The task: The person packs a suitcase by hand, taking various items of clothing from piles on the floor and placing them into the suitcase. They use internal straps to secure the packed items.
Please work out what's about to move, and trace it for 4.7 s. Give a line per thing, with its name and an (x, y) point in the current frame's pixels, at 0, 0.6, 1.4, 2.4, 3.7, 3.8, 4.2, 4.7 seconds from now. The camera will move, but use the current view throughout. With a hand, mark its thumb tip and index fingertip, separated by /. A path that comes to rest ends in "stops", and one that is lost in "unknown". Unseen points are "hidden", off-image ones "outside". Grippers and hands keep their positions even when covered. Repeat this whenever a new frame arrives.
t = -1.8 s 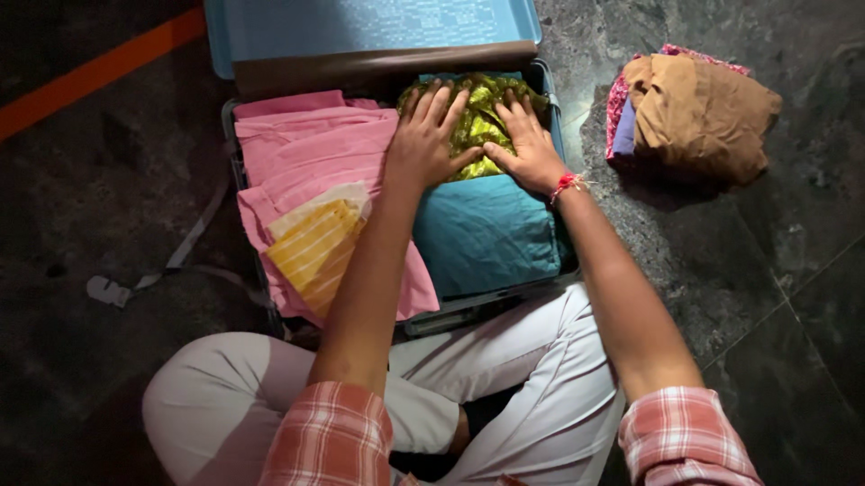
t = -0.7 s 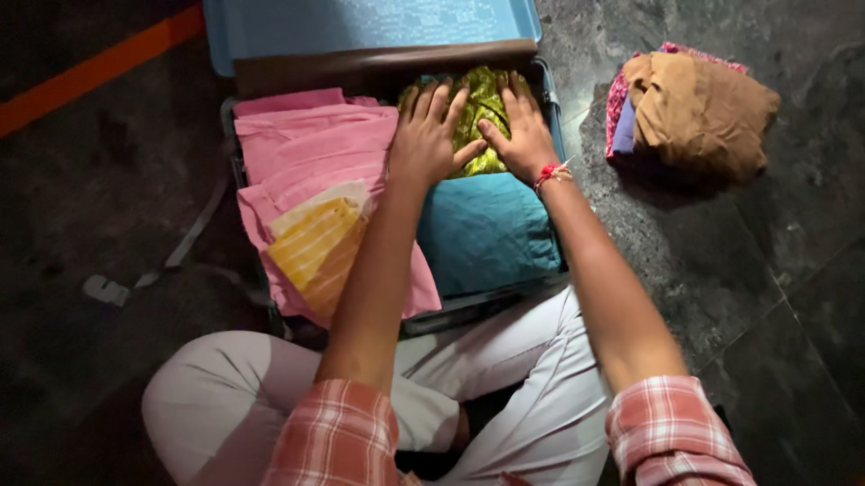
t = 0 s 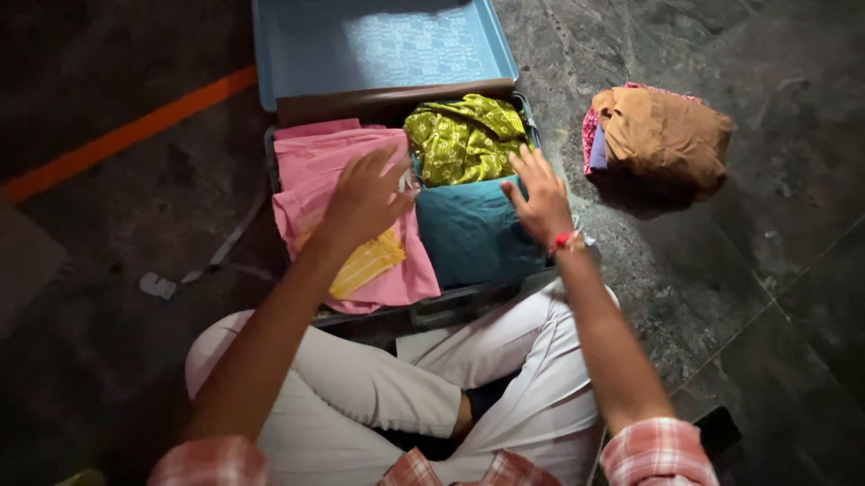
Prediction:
yellow and white striped towel: (365, 257) (365, 257) (348, 242) (364, 237) (296, 156) (296, 153) (320, 152) (410, 203)
left hand: (411, 196)/(406, 161) (354, 250)/(350, 202) (339, 231)/(322, 208) (352, 239)/(351, 227) (319, 175)/(288, 132) (318, 174)/(287, 132) (315, 167)/(281, 127) (376, 183)/(385, 177)
right hand: (501, 184)/(511, 153) (471, 233)/(482, 186) (450, 239)/(452, 194) (405, 226)/(401, 209) (314, 170)/(304, 131) (314, 170)/(306, 130) (345, 141)/(352, 114) (435, 190)/(434, 145)

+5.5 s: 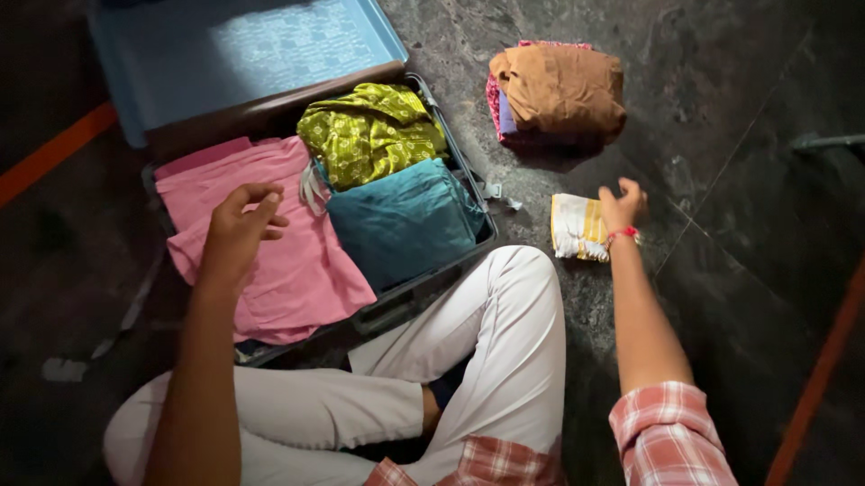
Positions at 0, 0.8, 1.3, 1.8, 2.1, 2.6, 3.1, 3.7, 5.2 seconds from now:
brown garment: (560, 89) (567, 86) (569, 78) (582, 56) (585, 39) (441, 37) (244, 242) (248, 254) (263, 241)
left hand: (274, 198)/(279, 192) (280, 190)/(282, 188) (281, 192)/(284, 189) (278, 193)/(281, 187) (281, 196)/(284, 189) (333, 198)/(370, 195) (161, 241)/(212, 229) (266, 300)/(228, 205) (295, 205)/(285, 180)
right hand: (602, 185)/(616, 178) (586, 101)/(572, 120) (595, 82)/(579, 87) (618, 55)/(603, 47) (624, 21)/(608, 15) outside (311, 213)/(300, 207) (258, 258)/(248, 202) (286, 299)/(278, 253)

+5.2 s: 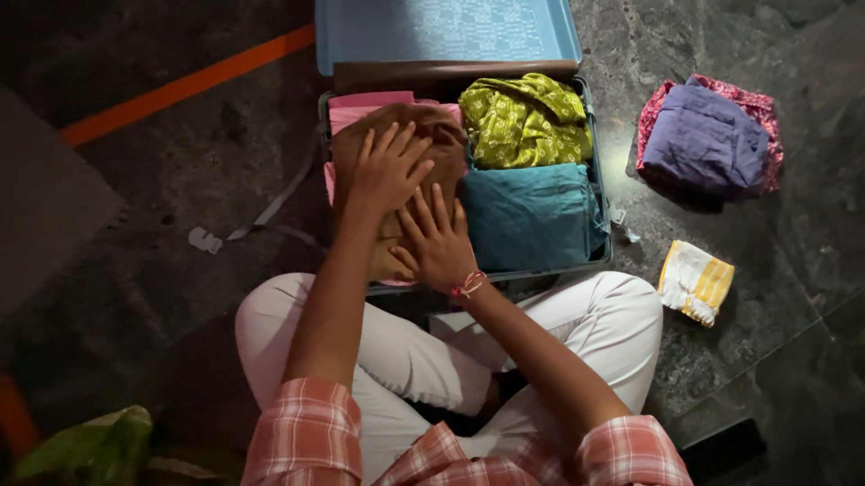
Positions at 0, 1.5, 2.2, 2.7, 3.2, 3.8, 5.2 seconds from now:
brown garment: (395, 189) (409, 174) stops
purple garment: (705, 140) (705, 140) (705, 140) (719, 134) (854, 135) (563, 119) (530, 123)
left hand: (429, 164)/(426, 138) (495, 179)/(499, 144) (490, 180)/(495, 143) (493, 178)/(499, 143) (497, 177)/(503, 141) (441, 148)/(451, 125) (483, 191)/(529, 95)
right hand: (394, 250)/(402, 205) (494, 174)/(512, 135) (635, 173)/(687, 138) (684, 147)/(699, 132) outside (666, 135)/(632, 113) (541, 180)/(567, 94)

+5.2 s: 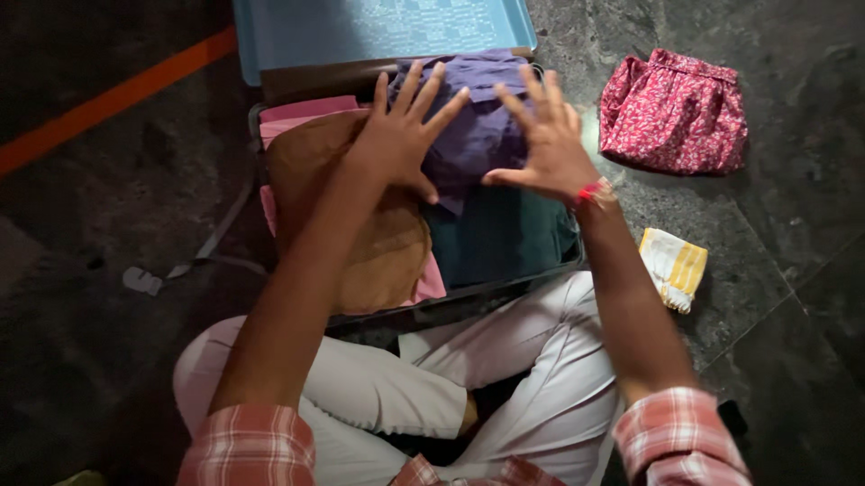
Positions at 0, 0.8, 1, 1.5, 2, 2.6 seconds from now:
left hand: (429, 199)/(462, 95) (434, 166)/(457, 111) (434, 169)/(456, 112) (456, 100)/(446, 58) (453, 97)/(442, 66) (461, 123)/(452, 80)
right hand: (487, 181)/(502, 89) (457, 184)/(463, 109) (456, 183)/(464, 108) (475, 94)/(480, 56) (463, 94)/(471, 67) (469, 127)/(478, 77)

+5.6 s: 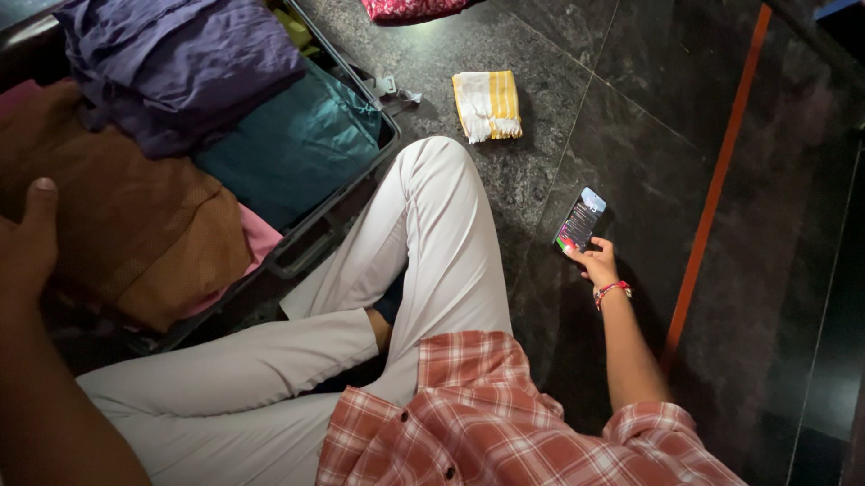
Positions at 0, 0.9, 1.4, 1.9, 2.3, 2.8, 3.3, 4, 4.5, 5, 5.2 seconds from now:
yellow and white striped towel: (487, 105) (487, 105) (487, 105) (487, 105) (487, 105) (487, 105) (487, 105) (487, 105) (487, 105) (481, 64) (400, 56)
right hand: (566, 248)/(590, 236) (584, 235)/(588, 237) (497, 181)/(503, 166) (248, 132)/(240, 74) (120, 89)/(94, 16) (126, 86)/(110, 27) (202, 154)/(165, 72) (276, 107)/(275, 52) (498, 98)/(530, 83) (490, 47)/(500, 31) (426, 39)/(433, 6)

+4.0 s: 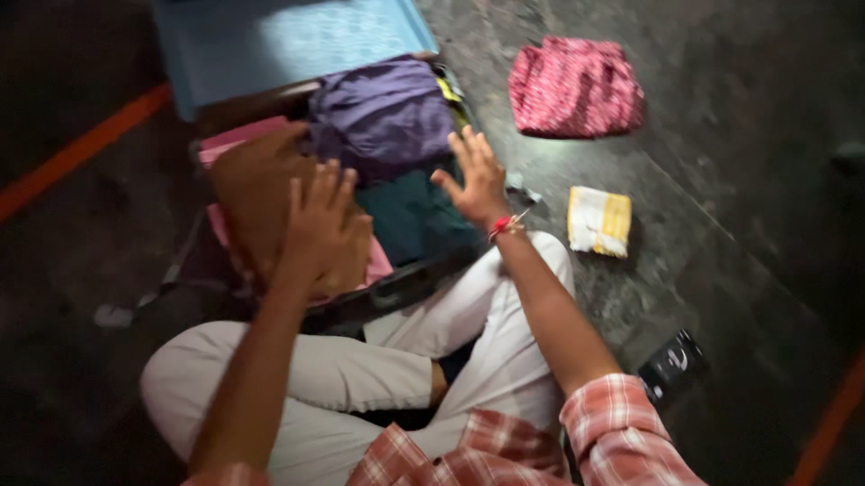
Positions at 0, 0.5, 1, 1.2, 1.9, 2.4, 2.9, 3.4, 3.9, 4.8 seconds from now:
yellow and white striped towel: (599, 221) (599, 221) (615, 187) (559, 163) (308, 152) (573, 213) stops
pink floral garment: (576, 89) (576, 89) (576, 89) (576, 89) (576, 89) (576, 89) (576, 89) (582, 79) (610, 45) (268, 226)
left hand: (367, 217)/(349, 170) (315, 231)/(296, 189) (324, 222)/(301, 182) (305, 202)/(269, 161) (277, 186)/(242, 159) (268, 184)/(233, 150) (302, 191)/(280, 153) (308, 188)/(286, 151) (309, 179)/(284, 142) (240, 195)/(234, 164)
right hand: (443, 177)/(457, 140) (613, 220)/(647, 215) (622, 177)/(634, 167) (575, 158)/(588, 136) (367, 133)/(366, 108) (595, 207)/(594, 197) (588, 127)/(580, 139) (596, 103)/(593, 111) (625, 49)/(634, 22) (375, 200)/(398, 170)

